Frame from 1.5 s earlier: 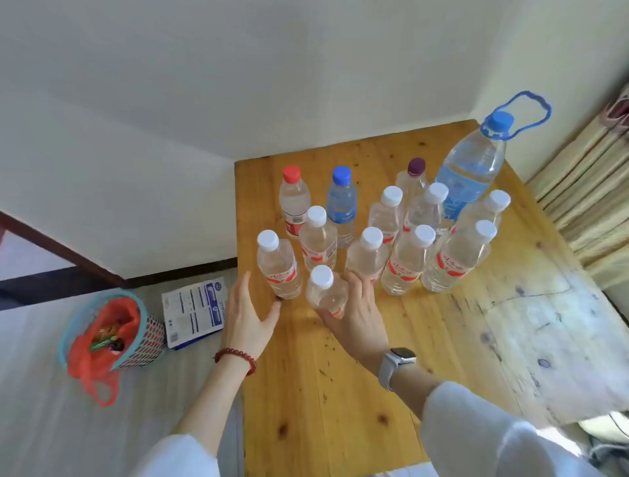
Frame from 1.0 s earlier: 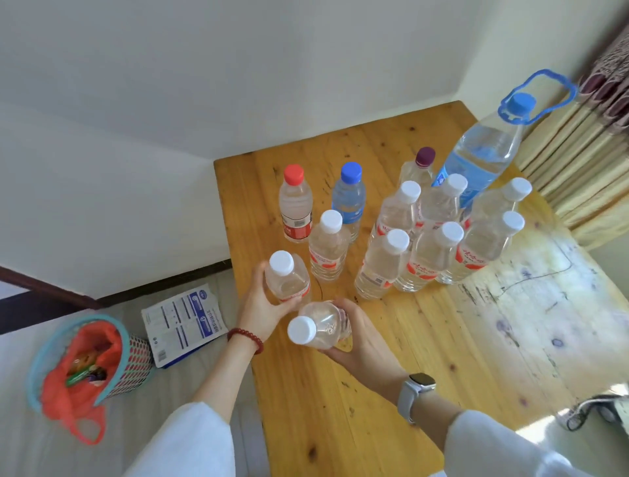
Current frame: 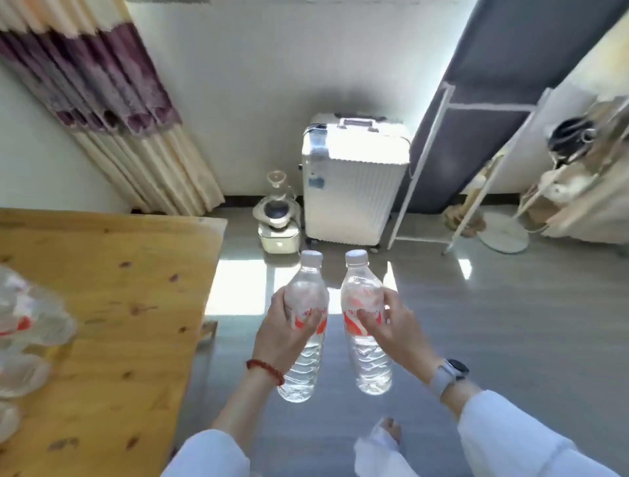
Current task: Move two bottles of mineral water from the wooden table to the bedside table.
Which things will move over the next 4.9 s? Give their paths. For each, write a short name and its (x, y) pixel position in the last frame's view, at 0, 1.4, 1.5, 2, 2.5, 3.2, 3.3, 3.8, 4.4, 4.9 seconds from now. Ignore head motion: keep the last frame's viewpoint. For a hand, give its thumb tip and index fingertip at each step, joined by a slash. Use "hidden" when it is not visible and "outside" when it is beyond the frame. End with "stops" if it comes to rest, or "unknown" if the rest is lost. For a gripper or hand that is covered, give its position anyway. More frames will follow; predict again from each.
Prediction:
white-capped water bottle with red label: (303, 327) outside outside outside outside outside outside outside outside outside
white-capped water bottle with red label: (366, 322) outside outside outside outside outside outside outside outside outside
left hand: (323, 308)/(295, 285) outside outside outside outside outside outside outside outside outside
right hand: (359, 310)/(369, 294) outside outside outside outside outside outside outside outside outside

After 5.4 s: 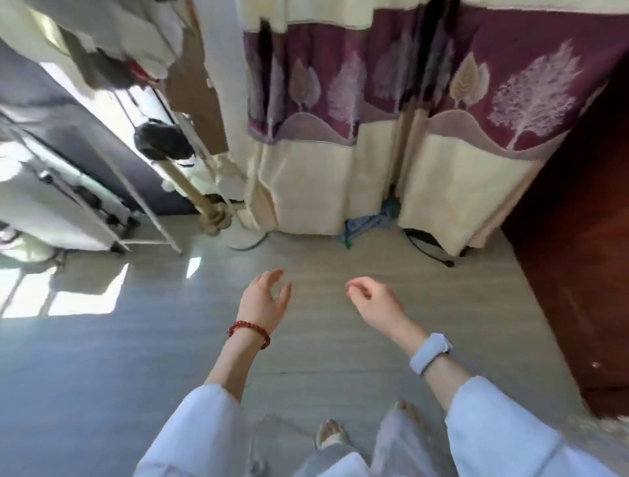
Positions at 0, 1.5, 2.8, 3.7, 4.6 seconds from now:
left hand: (296, 284)/(290, 273) outside outside outside outside
right hand: (357, 291)/(352, 291) outside outside outside outside

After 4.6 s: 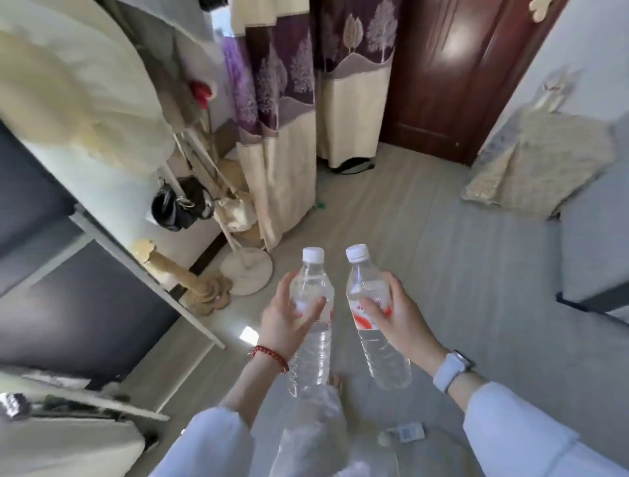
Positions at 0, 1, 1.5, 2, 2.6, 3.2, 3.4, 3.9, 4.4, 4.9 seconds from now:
white-capped water bottle with red label: (311, 323) (550, 79) (590, 42) (610, 57) (604, 71) (605, 64) (604, 64) (603, 64) (607, 53) hidden
white-capped water bottle with red label: (376, 317) (587, 94) (623, 47) outside (619, 74) (616, 71) (612, 70) (611, 69) (621, 53) hidden
left hand: (321, 297)/(296, 271) (540, 94)/(526, 85) (583, 59)/(570, 57) (600, 81)/(585, 77) (591, 94)/(582, 85) (588, 84)/(588, 77) (583, 87)/(586, 76) (581, 87)/(585, 71) (565, 70)/(554, 68) (501, 95)/(486, 96)
right hand: (359, 297)/(370, 280) (569, 107)/(581, 109) (609, 64)/(622, 58) (611, 83)/(623, 86) (599, 91)/(611, 89) (598, 87)/(607, 86) (594, 85)/(604, 85) (592, 83)/(603, 86) (585, 67)/(577, 72) (509, 85)/(501, 92)

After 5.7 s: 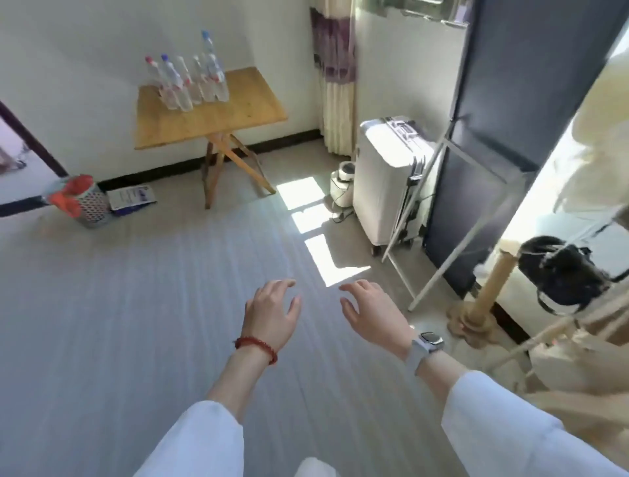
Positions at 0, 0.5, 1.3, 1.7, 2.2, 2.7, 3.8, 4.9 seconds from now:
white-capped water bottle with red label: (167, 87) (167, 87) (167, 87) (167, 87) (164, 86) (174, 87) (312, 222) hidden
white-capped water bottle with red label: (180, 88) (180, 88) (180, 88) (180, 88) (179, 86) (191, 91) (283, 256) hidden
left hand: (297, 296)/(294, 282) (180, 149)/(179, 146) (150, 84)/(147, 83) (154, 86)/(147, 83) (169, 86)/(162, 83) (175, 82)/(176, 89) (312, 232)/(332, 231) unknown
right hand: (344, 299)/(342, 286) (221, 151)/(221, 152) (180, 80)/(184, 78) (172, 85)/(186, 81) (173, 89)/(185, 86) (188, 93)/(196, 92) (290, 254)/(292, 277) unknown

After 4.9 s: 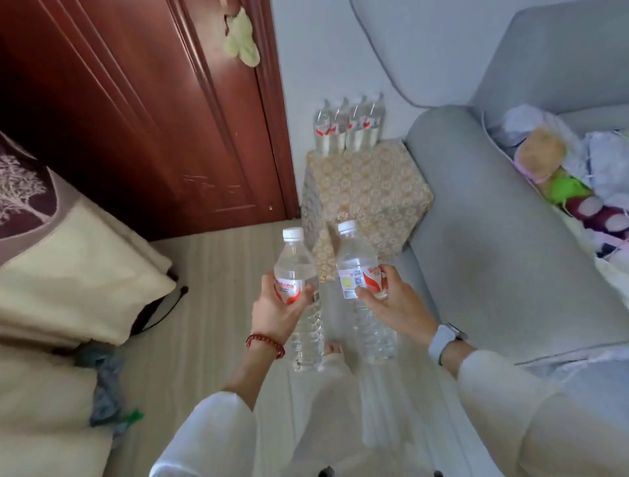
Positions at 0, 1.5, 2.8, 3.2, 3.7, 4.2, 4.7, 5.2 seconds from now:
white-capped water bottle with red label: (299, 299) (326, 146) stops
white-capped water bottle with red label: (364, 291) (347, 140) stops
left hand: (310, 279)/(287, 277) (331, 145)/(325, 128) (294, 143)/(286, 143) (164, 302)/(148, 309) unknown
right hand: (354, 282)/(369, 265) (339, 135)/(350, 122) (320, 135)/(317, 140) (186, 260)/(187, 268) outside unknown

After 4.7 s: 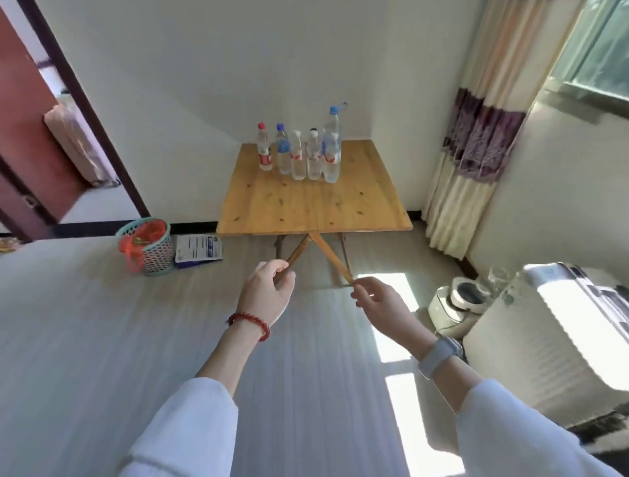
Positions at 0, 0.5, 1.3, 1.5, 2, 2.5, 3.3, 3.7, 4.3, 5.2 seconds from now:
white-capped water bottle with red label: (298, 155) (298, 155) (299, 154) (298, 148) (328, 167) (421, 281) hidden hidden hidden hidden
white-capped water bottle with red label: (332, 157) (332, 157) (333, 157) (333, 155) (349, 179) (419, 324) hidden hidden hidden hidden
left hand: (290, 270)/(288, 263) (284, 164)/(281, 161) (305, 157)/(293, 148) (305, 150)/(295, 143) (333, 159)/(333, 164) (438, 277)/(448, 278) unknown
right hand: (354, 284)/(349, 284) (323, 170)/(323, 171) (325, 158)/(340, 156) (325, 156)/(338, 155) (347, 176)/(358, 175) (429, 302)/(449, 337) unknown

